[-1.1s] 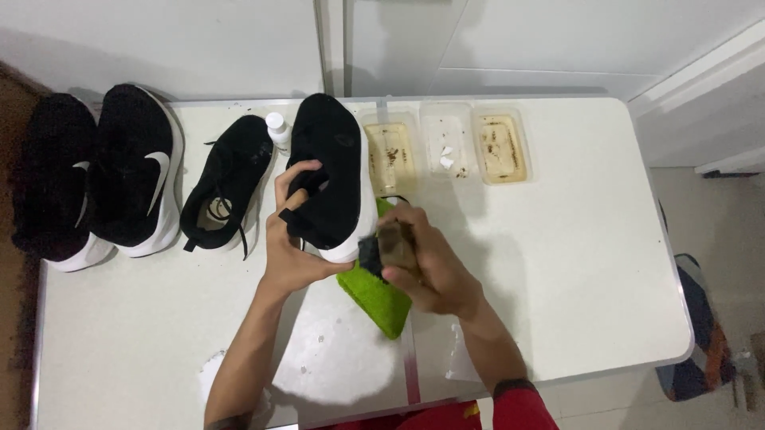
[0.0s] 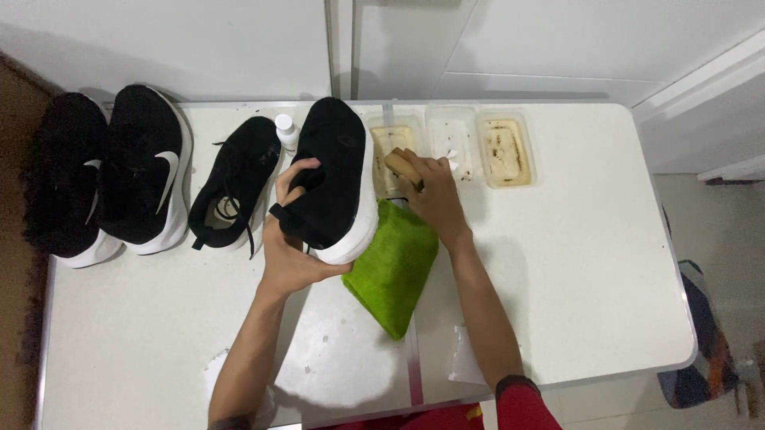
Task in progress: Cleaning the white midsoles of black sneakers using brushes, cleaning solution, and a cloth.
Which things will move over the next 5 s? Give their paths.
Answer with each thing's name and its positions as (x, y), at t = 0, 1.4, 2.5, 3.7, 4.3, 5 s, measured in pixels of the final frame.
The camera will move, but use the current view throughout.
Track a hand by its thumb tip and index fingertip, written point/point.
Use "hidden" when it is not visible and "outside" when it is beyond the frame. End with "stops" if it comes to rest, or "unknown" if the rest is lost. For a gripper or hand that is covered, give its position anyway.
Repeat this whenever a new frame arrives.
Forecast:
wooden brush with black bristles: (403, 168) (396, 221) (389, 244) (371, 253) (380, 249) (376, 258)
left hand: (368, 252)/(335, 201) (372, 245)/(345, 194) (369, 242)/(350, 190) (366, 240)/(343, 196) (372, 250)/(349, 201) (375, 259)/(349, 214)
right hand: (401, 179)/(401, 151) (399, 242)/(391, 205) (382, 232)/(384, 224) (356, 274)/(358, 254) (374, 270)/(374, 253) (370, 276)/(370, 258)

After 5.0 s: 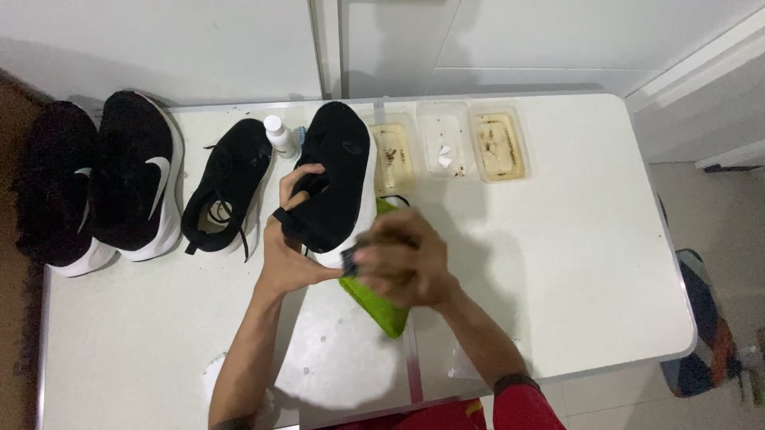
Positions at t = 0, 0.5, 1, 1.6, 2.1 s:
black sneaker with white midsole: (333, 185) (331, 185) (330, 204) (314, 196) (318, 193)
wooden brush with black bristles: (367, 257) (385, 222) (397, 209) (434, 181) (446, 203)
left hand: (366, 258)/(338, 213) (360, 259)/(331, 207) (347, 292)/(318, 219) (340, 278)/(311, 201) (338, 264)/(311, 195)
right hand: (361, 275)/(360, 256) (370, 229)/(370, 210) (394, 203)/(389, 182) (420, 195)/(438, 170) (443, 219)/(447, 196)

